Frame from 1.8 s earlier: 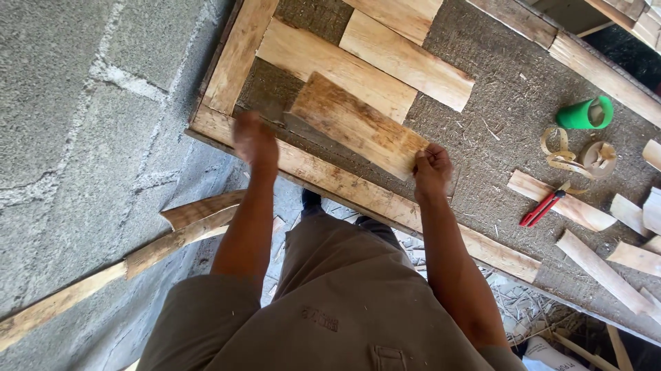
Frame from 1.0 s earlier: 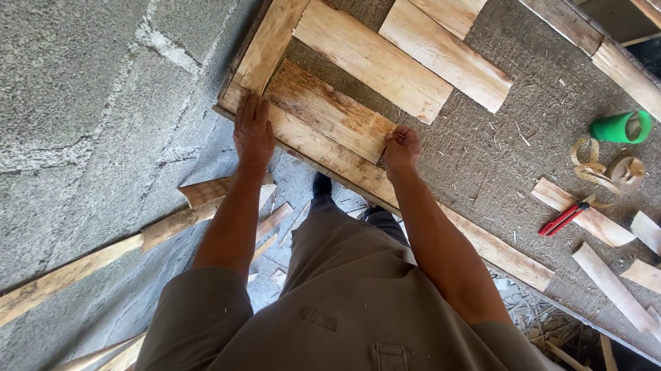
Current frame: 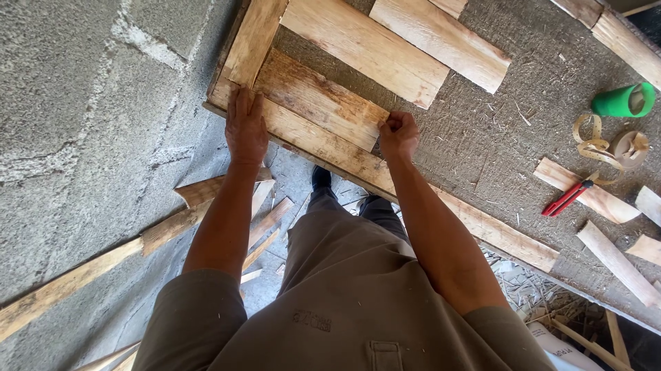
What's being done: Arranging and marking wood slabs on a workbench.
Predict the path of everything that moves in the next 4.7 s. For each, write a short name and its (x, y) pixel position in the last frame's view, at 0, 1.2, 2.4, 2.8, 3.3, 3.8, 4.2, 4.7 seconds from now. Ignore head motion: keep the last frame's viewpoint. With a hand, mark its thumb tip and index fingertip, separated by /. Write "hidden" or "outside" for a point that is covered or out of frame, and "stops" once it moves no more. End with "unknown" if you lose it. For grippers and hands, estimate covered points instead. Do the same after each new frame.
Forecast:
short stained veneer slab: (321, 100) (322, 97) (418, 135) (480, 159) (488, 159) (483, 162) (479, 161) (493, 164)
red utility knife: (570, 196) (570, 196) (570, 196) (570, 196) (581, 201) (606, 250) (614, 254) (627, 233)
narrow pale veneer strip: (619, 264) (619, 264) (619, 264) (619, 264) (619, 264) (628, 281) (632, 286) (583, 250)
left hand: (261, 113)/(259, 92) (261, 111)/(259, 90) (295, 109)/(287, 83) (418, 152)/(425, 127) (483, 192)/(504, 170) (476, 190)/(502, 166) (472, 189)/(498, 168) (543, 231)/(532, 218)
right hand: (381, 122)/(390, 116) (383, 121)/(389, 116) (466, 149)/(469, 151) (520, 181)/(520, 179) (563, 205)/(577, 207) (596, 269)/(602, 249) (605, 261)/(609, 256) (604, 230)/(609, 234)

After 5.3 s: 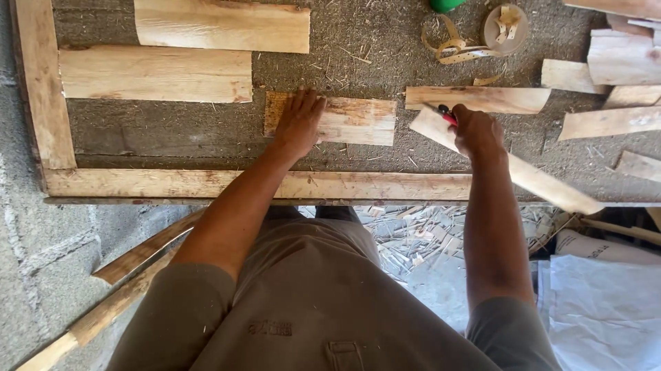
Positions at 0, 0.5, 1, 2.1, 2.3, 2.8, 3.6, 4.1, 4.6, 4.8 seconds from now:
short stained veneer slab: (330, 118) (336, 120) (263, 88) (152, 145) (147, 144) (137, 141) (133, 140) (141, 141) stops
red utility knife: (450, 118) (457, 111) (359, 142) (239, 122) (233, 124) (228, 125) (240, 134) (236, 130) stops
narrow pale veneer strip: (506, 163) (489, 127) stops
left hand: (314, 124)/(323, 94) (316, 120)/(315, 120) (284, 131)/(271, 128) (99, 191)/(82, 175) (97, 188)/(86, 171) (94, 187)/(79, 168) stops
right hand: (452, 122)/(454, 117) (452, 112)/(453, 121) (344, 148)/(343, 140) (228, 138)/(233, 134) (221, 140)/(227, 132) (214, 135)/(220, 132) (220, 131)/(222, 133) (222, 144)/(228, 131) (218, 145)/(224, 137) (221, 145)/(227, 137)

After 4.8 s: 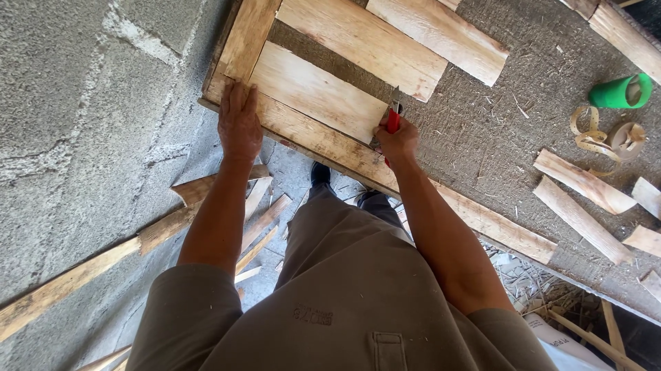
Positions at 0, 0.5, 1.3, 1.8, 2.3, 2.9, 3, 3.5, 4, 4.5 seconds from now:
right hand: (375, 130)/(382, 125) (375, 129)/(383, 127) (378, 122)/(384, 125) (377, 123)/(381, 126) (377, 122)/(380, 127) (377, 115)/(382, 122) (377, 114)/(381, 121) (378, 116)/(380, 119) (375, 116)/(379, 120) (371, 118)/(377, 121)

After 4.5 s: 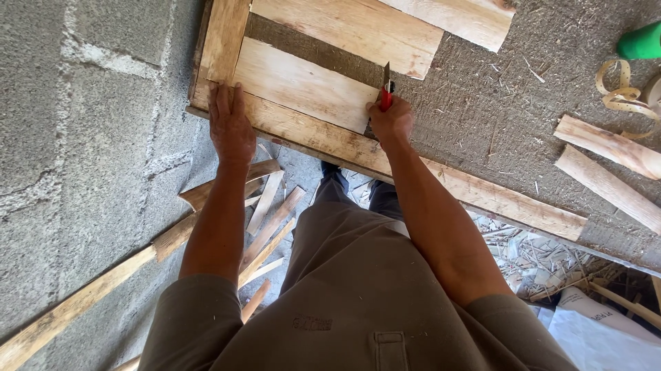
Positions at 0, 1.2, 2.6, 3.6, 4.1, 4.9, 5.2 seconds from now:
red utility knife: (385, 99) (398, 106) (561, 165) outside outside outside outside
left hand: (239, 109)/(238, 83) (237, 109)/(235, 82) (433, 165)/(430, 158) (488, 174)/(498, 144) (495, 173)/(503, 145) (496, 163)/(494, 147) (494, 164)/(491, 148)
right hand: (369, 106)/(376, 108) (382, 98)/(387, 109) (559, 163)/(564, 165) outside outside outside outside

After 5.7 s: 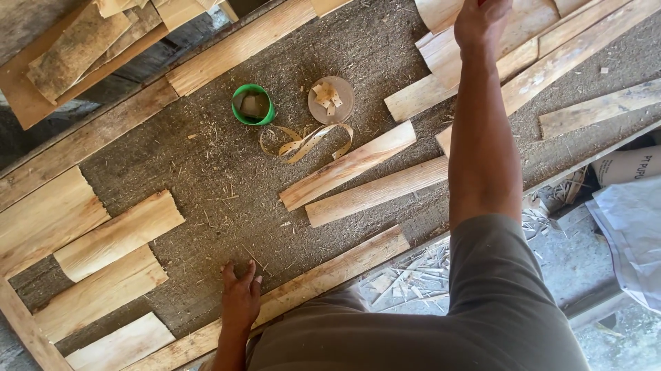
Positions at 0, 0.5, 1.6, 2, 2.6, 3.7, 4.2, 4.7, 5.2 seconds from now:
red utility knife: (485, 4) (498, 39) (500, 107) (455, 112) (446, 102) (381, 207) (355, 261) (458, 247) (484, 224)
long veneer strip: (558, 66) (558, 66) (568, 70) (563, 78) (563, 78) (476, 118) (401, 162) (542, 170) (612, 146)
medium cream veneer strip: (449, 86) (449, 86) (449, 86) (450, 84) (458, 66) (513, 68) stops
left hand: (259, 277)/(253, 263) (258, 277)/(253, 263) (257, 278)/(251, 264) (256, 279)/(249, 265) (257, 279)/(249, 265) (263, 280)/(250, 261) (270, 279)/(253, 256) (277, 275)/(256, 249) (288, 253)/(259, 238)
right hand: outside/(476, 1) (491, 47)/(513, 23) (487, 113)/(514, 102) (441, 95)/(446, 95) (437, 76)/(447, 74) (382, 174)/(391, 143) (343, 241)/(348, 243) (447, 225)/(453, 221) (472, 202)/(479, 201)

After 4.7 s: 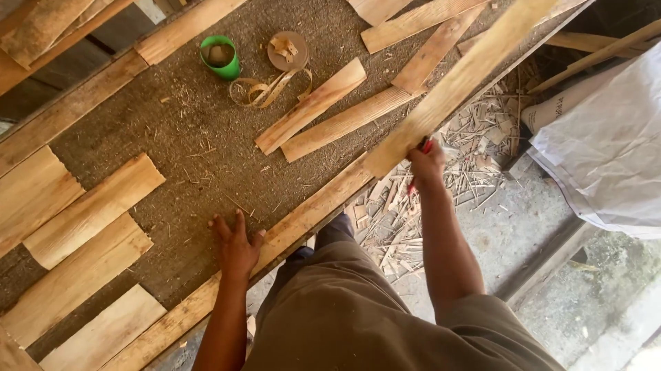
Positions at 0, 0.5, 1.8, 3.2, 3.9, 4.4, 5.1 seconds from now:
red utility knife: (421, 160) (442, 143) (366, 78) stops
long veneer strip: (470, 74) (519, 50) (466, 87) stops
left hand: (262, 231)/(237, 209) (270, 210)/(239, 202) (226, 165)/(196, 184) stops
right hand: (409, 148)/(413, 143) (426, 131)/(432, 130) (372, 90)/(382, 76) outside outside outside outside

